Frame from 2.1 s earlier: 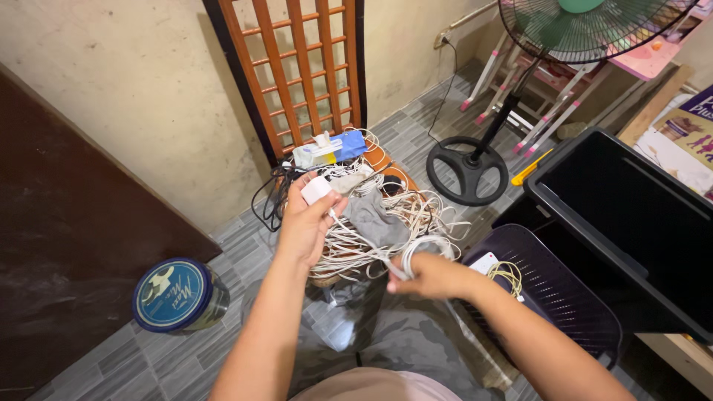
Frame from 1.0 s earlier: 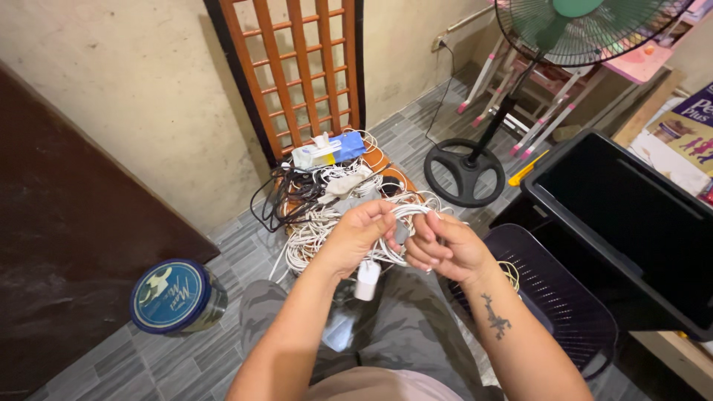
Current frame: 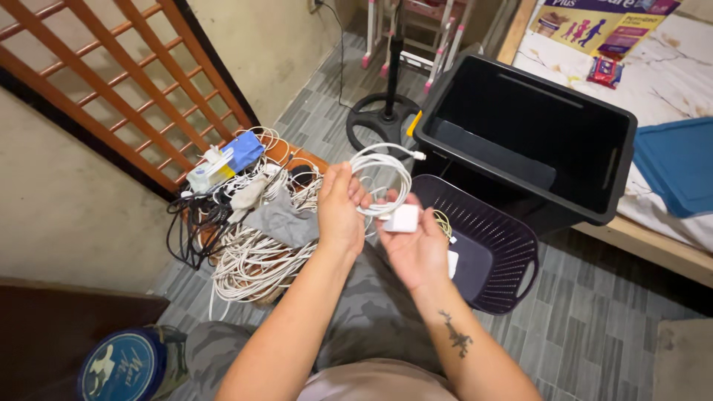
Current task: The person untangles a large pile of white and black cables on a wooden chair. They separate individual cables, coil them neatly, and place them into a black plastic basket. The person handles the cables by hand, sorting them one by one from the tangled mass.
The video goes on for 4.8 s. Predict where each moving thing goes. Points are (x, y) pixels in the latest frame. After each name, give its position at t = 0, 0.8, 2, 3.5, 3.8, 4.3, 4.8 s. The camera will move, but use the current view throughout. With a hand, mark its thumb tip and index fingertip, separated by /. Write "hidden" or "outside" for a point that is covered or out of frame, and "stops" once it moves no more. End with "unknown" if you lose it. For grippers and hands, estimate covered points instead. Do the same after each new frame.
white charger with cable: (384, 189) (372, 206) (360, 220) (452, 216) (436, 223) (443, 238) (432, 245)
left hand: (345, 164)/(349, 176) (362, 175)/(364, 184) (355, 201)/(356, 202) (459, 181)/(445, 173) (430, 191)/(422, 188) (432, 232)/(424, 219) (418, 238)/(419, 229)
right hand: (432, 208)/(408, 196) (388, 200)/(408, 162) (396, 181)/(412, 183) (470, 214)/(457, 223) (450, 216)/(443, 227) (453, 222)/(450, 229) (436, 230)/(449, 231)

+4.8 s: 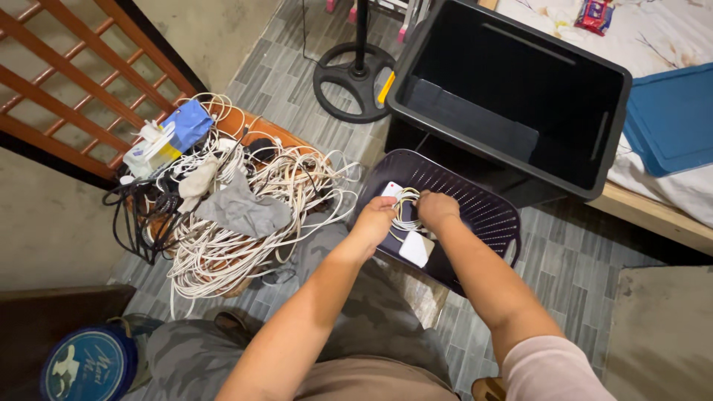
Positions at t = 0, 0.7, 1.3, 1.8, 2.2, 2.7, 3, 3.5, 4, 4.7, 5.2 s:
short white cable: hidden hidden hidden hidden (192, 159) (195, 218) (201, 234) (196, 267) (185, 287) (168, 295) (199, 260)
left hand: (395, 212)/(396, 202) (333, 218)/(342, 208) (193, 268)/(196, 260) (200, 242)/(203, 238) (191, 235)/(194, 230) (193, 226)/(194, 219) (195, 242)/(201, 241) (177, 263)/(184, 268) (153, 298)/(158, 301) (129, 314)/(128, 318) (208, 288)/(208, 290)
right hand: (414, 201)/(428, 201) (354, 176)/(360, 172) (208, 186)/(204, 181) (205, 176)/(198, 164) (193, 162)/(198, 160) (201, 219)/(201, 221) (204, 225)/(203, 228) (207, 249)/(212, 248) (208, 272)/(212, 275) (207, 269)/(211, 266) (198, 245)/(194, 240)

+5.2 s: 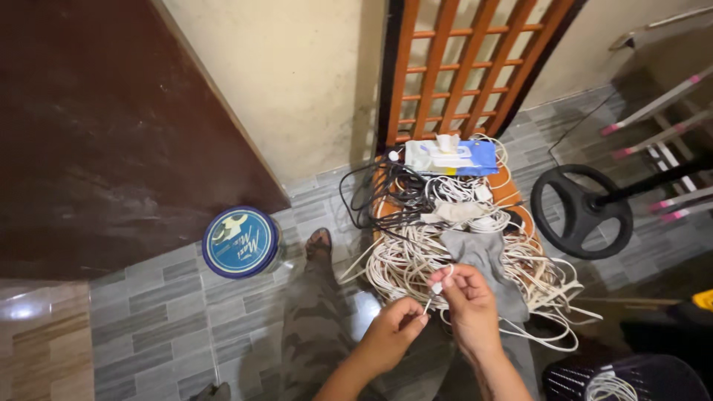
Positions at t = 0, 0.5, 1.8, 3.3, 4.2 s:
short white cable: (437, 290) (413, 264) (417, 214) (431, 195) (467, 258)
crumpled white wipe: (455, 212) (455, 212) (452, 199) hidden (470, 220)
left hand: (426, 319)/(421, 318) (409, 273)/(413, 266) (426, 215)/(422, 206) (435, 194)/(434, 197) (451, 239)/(466, 251)
right hand: (447, 278)/(445, 270) (417, 268)/(419, 262) (462, 195)/(454, 186) (446, 203)/(450, 196) (486, 279)/(486, 269)

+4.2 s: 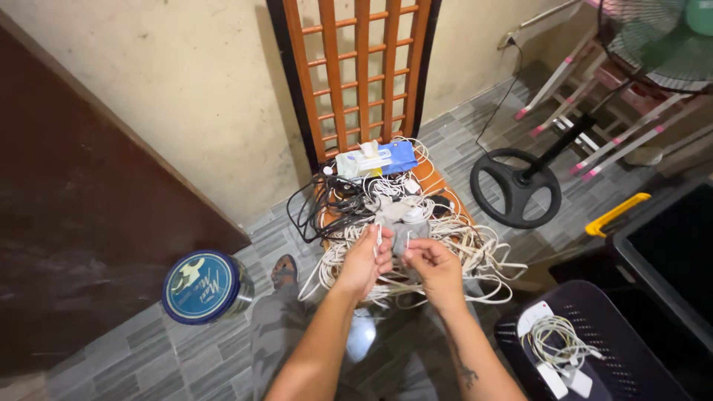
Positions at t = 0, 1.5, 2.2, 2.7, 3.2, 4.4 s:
short white cable: (390, 241) (422, 268) (416, 282) (426, 278) (424, 276) (432, 278)
left hand: (373, 228)/(388, 235) (422, 272)/(423, 264) (419, 285)/(422, 280) (415, 272)/(420, 271) (421, 275)/(425, 271) (433, 281)/(436, 269)
right hand: (409, 253)/(408, 246) (430, 288)/(437, 287) (424, 304)/(425, 300) (449, 283)/(439, 262) (435, 278)/(433, 260) (445, 273)/(447, 270)

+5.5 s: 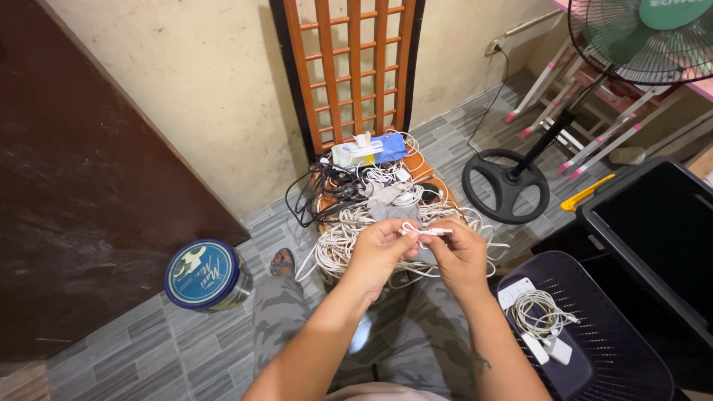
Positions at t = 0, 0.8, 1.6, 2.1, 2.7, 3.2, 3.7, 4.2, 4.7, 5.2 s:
short white cable: (423, 232) (421, 231) (421, 233) (427, 234) (430, 222) (403, 263) (414, 240) (397, 253) (413, 243) (411, 253)
left hand: (413, 232)/(418, 228) (416, 241)/(418, 230) (415, 236)/(417, 229) (412, 232)/(415, 225) (417, 239)/(423, 219) (405, 244)/(406, 258) (409, 259)/(411, 236) (397, 239)/(401, 231) (401, 258)/(420, 246) (406, 254)/(415, 230)
right hand: (423, 234)/(426, 232) (425, 230)/(423, 243) (431, 237)/(416, 244) (422, 239)/(418, 236) (428, 228)/(430, 230) (412, 262)/(414, 260) (422, 240)/(418, 243) (407, 257)/(409, 253) (418, 246)/(414, 249) (419, 250)/(417, 255)

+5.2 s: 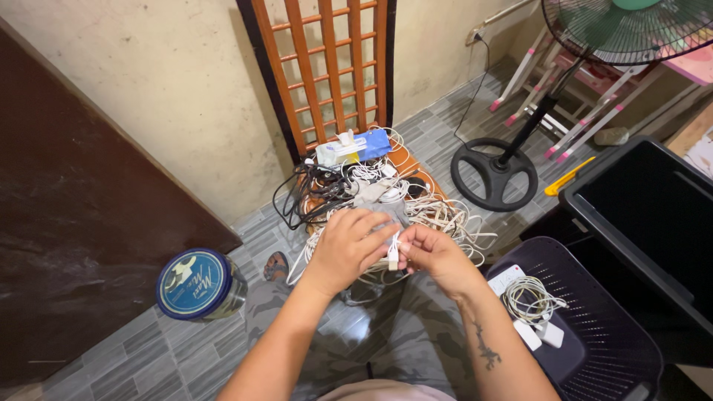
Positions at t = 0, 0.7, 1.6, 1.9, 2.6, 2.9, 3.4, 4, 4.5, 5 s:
short white cable: (394, 250) (405, 235) (434, 247) (475, 272) (527, 297) hidden hidden hidden hidden hidden
gray cloth: (385, 211) (385, 211) (385, 211) (385, 211) (385, 211) (385, 211) (372, 217) (395, 234) (388, 243) (384, 223)
crumpled white wipe: (371, 193) (371, 193) (371, 193) (371, 193) (371, 193) (371, 193) (371, 193) (371, 193) (399, 202) (422, 221)
left hand: (388, 251)/(395, 226) (380, 248)/(392, 235) (436, 245)/(427, 253) (472, 259)/(474, 281) (465, 276)/(467, 279) (431, 264)/(431, 263) (329, 242)/(329, 242) (357, 194)/(354, 191) (393, 216)/(396, 214) (359, 179)/(359, 179)
right hand: (402, 246)/(401, 251) (410, 240)/(408, 243) (443, 254)/(447, 254) (488, 278)/(488, 276) (527, 298)/(522, 286) (470, 251)/(466, 242) (372, 229)/(374, 221) (409, 218)/(417, 207) (409, 212)/(401, 210) (439, 210)/(428, 225)

